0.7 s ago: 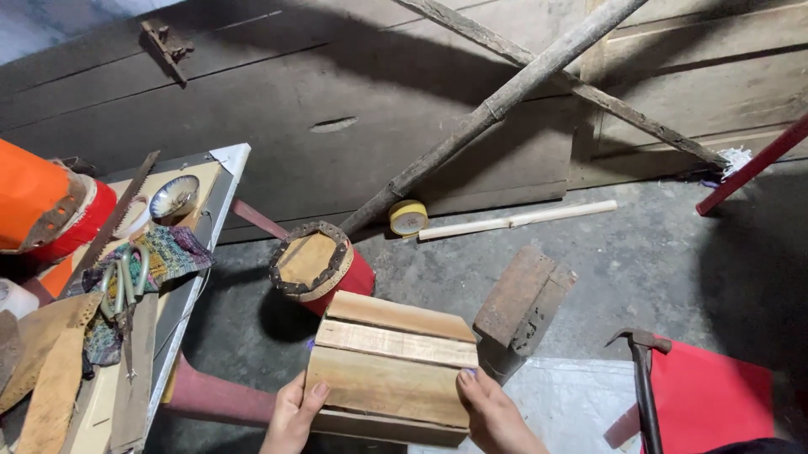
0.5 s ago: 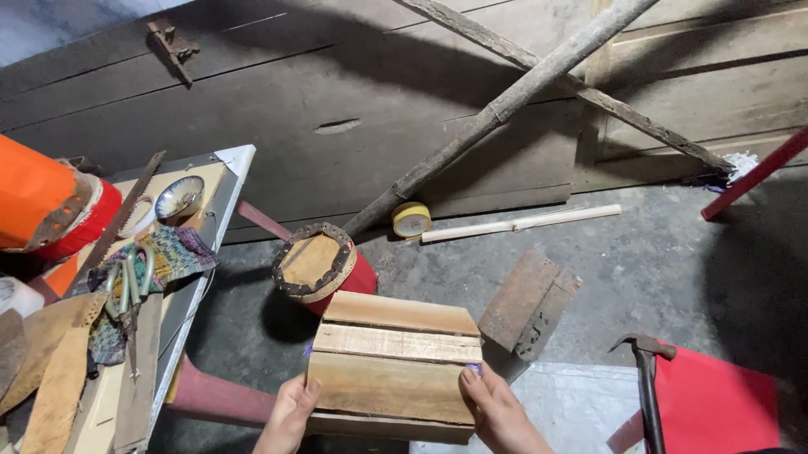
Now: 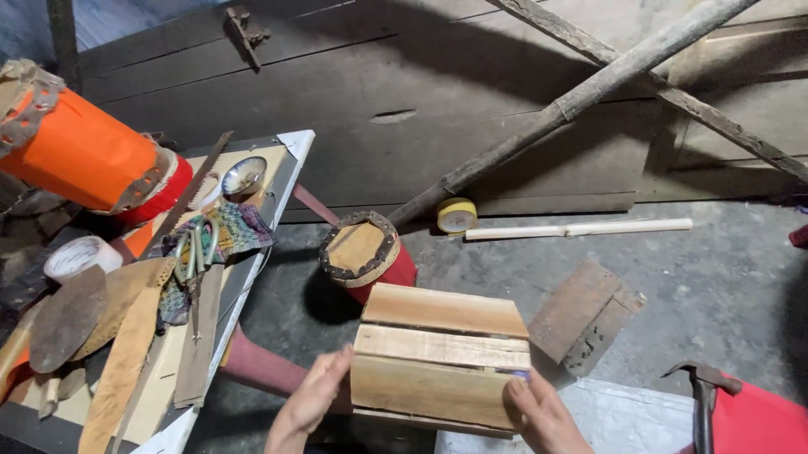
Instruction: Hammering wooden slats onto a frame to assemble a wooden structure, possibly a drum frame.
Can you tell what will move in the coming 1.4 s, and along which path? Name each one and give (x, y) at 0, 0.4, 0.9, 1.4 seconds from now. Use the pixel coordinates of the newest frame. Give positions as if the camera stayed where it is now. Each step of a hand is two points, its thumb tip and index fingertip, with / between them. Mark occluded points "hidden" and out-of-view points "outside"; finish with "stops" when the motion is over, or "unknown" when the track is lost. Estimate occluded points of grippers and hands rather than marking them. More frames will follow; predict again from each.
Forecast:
wooden slat drum frame: (441, 358) (429, 369) (420, 366) (415, 362)
left hand: (351, 347)/(383, 353) (366, 345)/(380, 352) (359, 347)/(369, 337) (355, 353)/(361, 336)
right hand: (508, 379)/(489, 360) (487, 394)/(471, 363) (484, 403)/(468, 372) (488, 395)/(459, 380)

